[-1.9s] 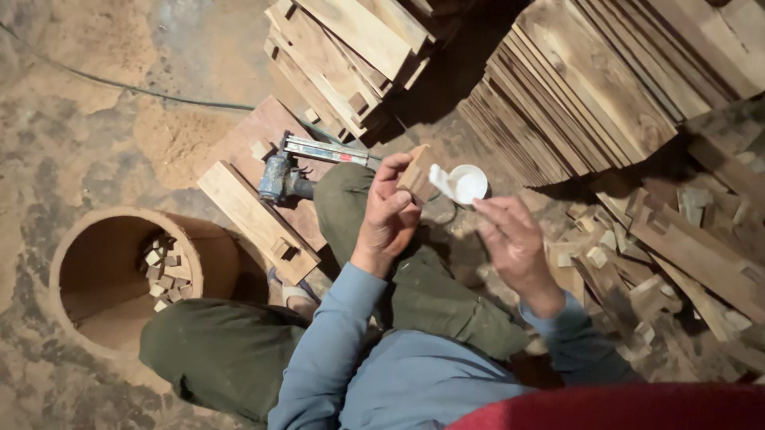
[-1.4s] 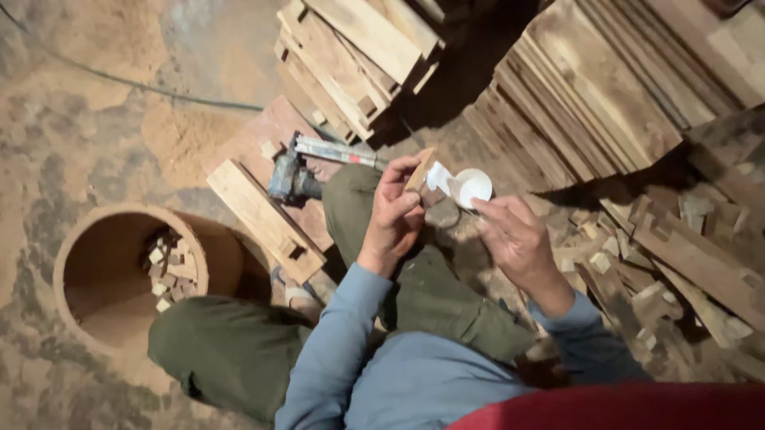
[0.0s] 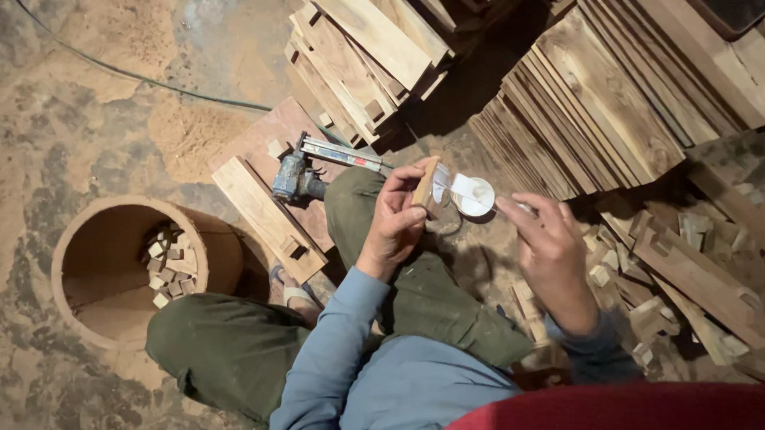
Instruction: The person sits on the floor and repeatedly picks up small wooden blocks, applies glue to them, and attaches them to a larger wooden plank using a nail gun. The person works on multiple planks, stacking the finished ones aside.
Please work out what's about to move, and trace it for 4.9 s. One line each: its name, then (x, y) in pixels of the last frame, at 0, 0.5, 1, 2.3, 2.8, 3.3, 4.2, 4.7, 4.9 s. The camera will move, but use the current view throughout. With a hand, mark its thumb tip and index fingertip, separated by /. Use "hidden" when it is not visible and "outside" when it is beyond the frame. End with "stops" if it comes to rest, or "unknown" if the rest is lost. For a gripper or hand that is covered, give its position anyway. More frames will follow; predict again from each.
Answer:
glue brush: (480, 197) (467, 213) (479, 208) (434, 96) (410, 60) (412, 64) (391, 94) (276, 178) (299, 193)
long row of small wooden blocks: (430, 184) (430, 186) (427, 187) (280, 109) (285, 109) stops
short bunch of small wooden blocks: (277, 149) (277, 149) (277, 149) hidden hidden hidden hidden (290, 213) (300, 227)
left hand: (421, 213)/(420, 171) (422, 216)/(419, 173) (415, 216)/(414, 174) (283, 121)/(239, 80) (294, 99)/(270, 57) (276, 119)/(261, 79) (272, 128)/(262, 127) (255, 231)/(275, 207) (261, 264)/(282, 233)
right hand: (521, 220)/(501, 196) (512, 240)/(491, 214) (518, 235)/(500, 209) (429, 143)/(426, 117) (404, 102)/(402, 77) (407, 105)/(402, 88) (396, 129)/(387, 109) (296, 247)/(274, 209) (297, 255)/(279, 221)

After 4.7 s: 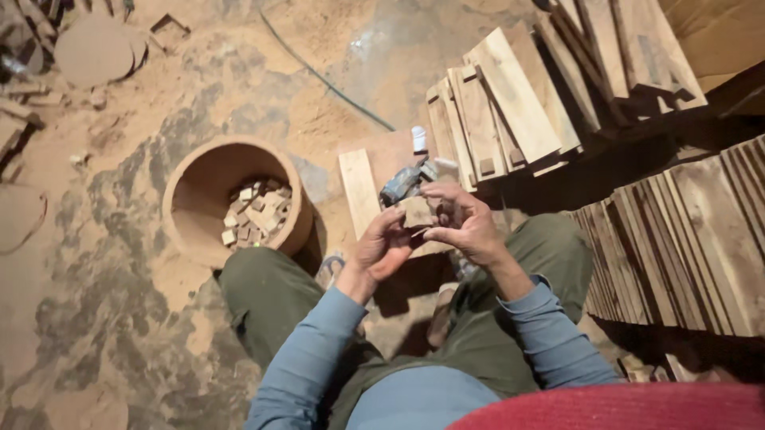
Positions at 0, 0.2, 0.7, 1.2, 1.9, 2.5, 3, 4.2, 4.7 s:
glue brush: (446, 174) (457, 194) (447, 204) (463, 197) hidden hidden hidden (476, 145) (443, 212)
short bunch of small wooden blocks: (417, 211) (418, 229) (415, 239) (429, 232) (494, 177) (526, 175) (513, 184) (441, 187) (409, 241)
left hand: (400, 209)/(420, 198) (396, 236)/(419, 221) (386, 243)/(412, 225) (403, 238)/(424, 220) (249, 210)/(258, 202) (261, 194)/(262, 195) (264, 184)/(263, 182) (284, 141)/(285, 142) (395, 244)/(399, 224)
right hand: (428, 237)/(430, 198) (425, 243)/(426, 209) (433, 251)/(427, 219) (447, 245)/(442, 215) (490, 193)/(487, 167) (519, 187)/(518, 167) (513, 192)/(508, 160) (440, 200)/(444, 165) (424, 255)/(425, 224)

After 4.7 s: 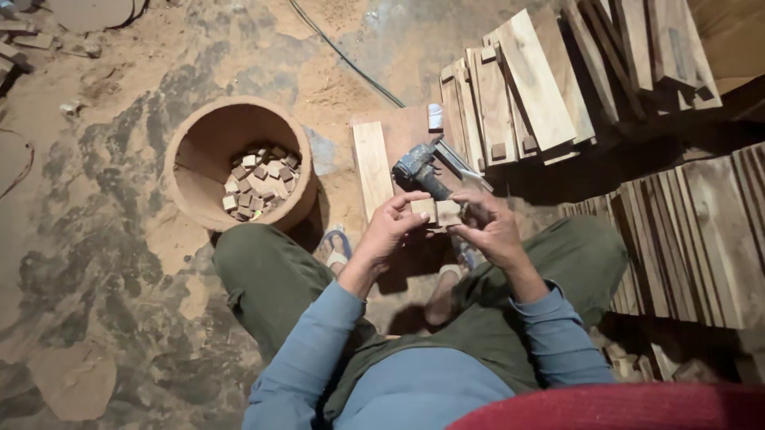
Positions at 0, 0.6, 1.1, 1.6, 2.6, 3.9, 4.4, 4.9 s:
glue brush: (473, 186) (450, 190) (456, 186) (496, 169) (462, 205) (444, 209) (448, 214) (441, 220)
short bunch of small wooden blocks: (438, 213) (434, 211) (440, 214) (454, 212) (412, 193) (416, 211) (414, 218) (418, 223)
left hand: (425, 214)/(429, 195) (430, 214)/(428, 197) (438, 216)/(433, 203) (428, 214)/(448, 202) (400, 219)/(415, 167) (407, 241)/(415, 183) (407, 246)/(416, 190) (411, 256)/(418, 191)
right hand: (450, 228)/(454, 197) (449, 225)/(450, 200) (439, 236)/(446, 196) (451, 227)/(465, 195) (474, 229)/(466, 199) (469, 246)/(452, 210) (466, 248)/(462, 218) (457, 248)/(449, 224)

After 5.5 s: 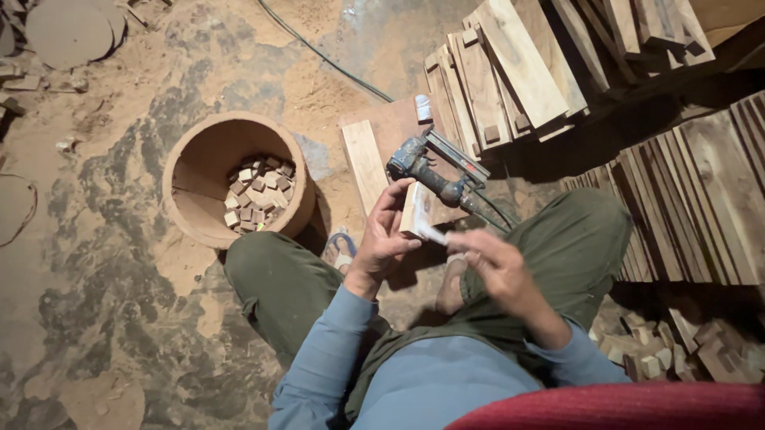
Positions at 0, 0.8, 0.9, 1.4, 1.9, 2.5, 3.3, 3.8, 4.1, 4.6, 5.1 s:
glue brush: (440, 238) (478, 221) (478, 222) (459, 221) (570, 225) (565, 260) hidden hidden hidden hidden hidden
short bunch of small wooden blocks: (416, 210) (445, 235) (446, 236) (433, 226) (398, 213) (360, 196) (416, 195) (405, 147) (402, 138) (398, 123) (398, 123)
left hand: (417, 245)/(411, 180) (436, 264)/(442, 206) (437, 265)/(443, 207) (429, 260)/(430, 196) (392, 231)/(398, 183) (354, 210)/(365, 190) (409, 213)/(414, 175) (386, 182)/(375, 157) (393, 221)/(379, 193) (398, 215)/(381, 190) (390, 208)/(382, 190)
right hand: (465, 253)/(449, 235) (512, 233)/(501, 216) (518, 232)/(506, 217) (490, 240)/(478, 225) (587, 252)/(588, 233) (566, 252)/(570, 247) (417, 224)/(433, 166) (404, 165)/(409, 126) (393, 126)/(387, 91) (419, 78)/(419, 64) (395, 127)/(393, 113)

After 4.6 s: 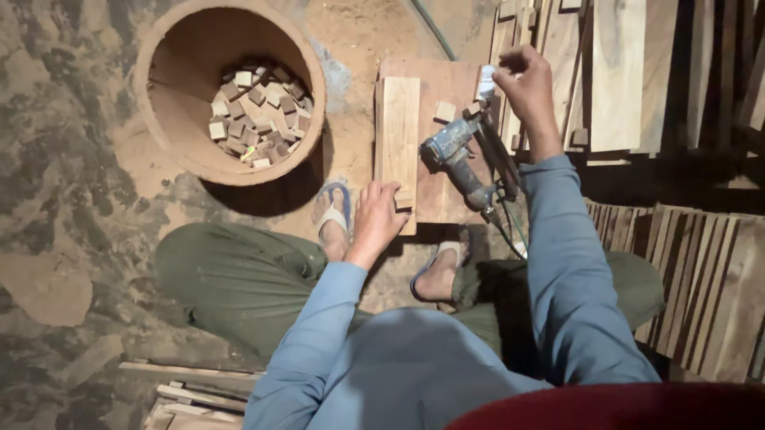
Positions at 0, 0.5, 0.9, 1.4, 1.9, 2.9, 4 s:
short bunch of small wooden blocks: (445, 112) (443, 110) (460, 113) (480, 117) stops
small square wooden block: (404, 199) (406, 199) (412, 240) (407, 237) (398, 244) (397, 241) (407, 240)
small glue-coated wooden block: hidden hidden (450, 90) (484, 207) (478, 225) (416, 232) (405, 232)
left hand: (407, 216)/(398, 185) (402, 209)/(400, 187) (408, 247)/(406, 235) (398, 237)/(400, 241) (388, 240)/(392, 241) (398, 248)/(377, 224) (406, 246)/(385, 215)
right hand: (491, 67)/(499, 50) (439, 115)/(444, 98) (442, 103)/(454, 84) (503, 221)/(489, 199) (497, 234)/(490, 218) (422, 242)/(424, 227) (406, 236)/(404, 225)

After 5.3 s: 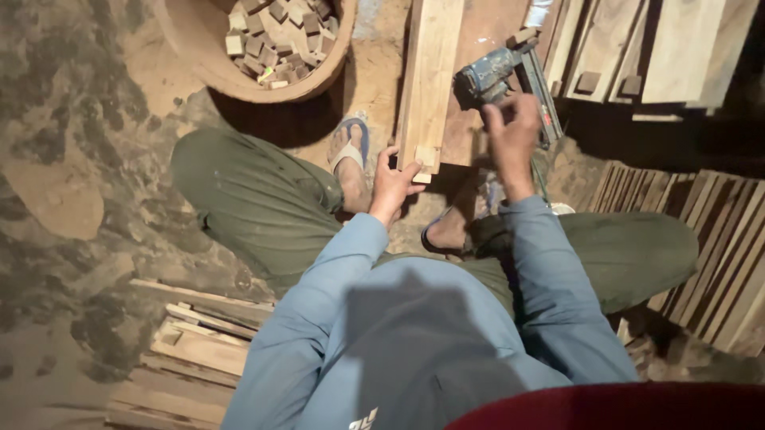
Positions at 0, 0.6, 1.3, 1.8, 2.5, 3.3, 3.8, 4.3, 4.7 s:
small glue-coated wooden block: (427, 158) (427, 158) (427, 158) (427, 158) (427, 158) (427, 158) (416, 147) (433, 83) (452, 11)
blue-grey pneumatic nail gun: (506, 90) (504, 123) (452, 158) (439, 170) (414, 188) (469, 123) (456, 129) stops
light wooden plank: (432, 79) (432, 79) (432, 79) (432, 79) (432, 79) (432, 79) (429, 72) (435, 5) (429, 85)
left hand: (419, 163)/(401, 147) (423, 160)/(404, 145) (423, 159)/(407, 143) (425, 159)/(408, 144) (425, 158)/(409, 144) (414, 151)/(396, 145) (410, 159)/(398, 152) (416, 168)/(396, 155) (416, 179)/(402, 167)
right hand: (485, 104)/(500, 105) (506, 140)/(516, 110) (478, 180)/(471, 149) (471, 187)/(471, 168) (462, 190)/(459, 167) (480, 149)/(475, 110) (406, 126)/(385, 116) (410, 40)/(440, 2) (427, 36)/(432, 10)

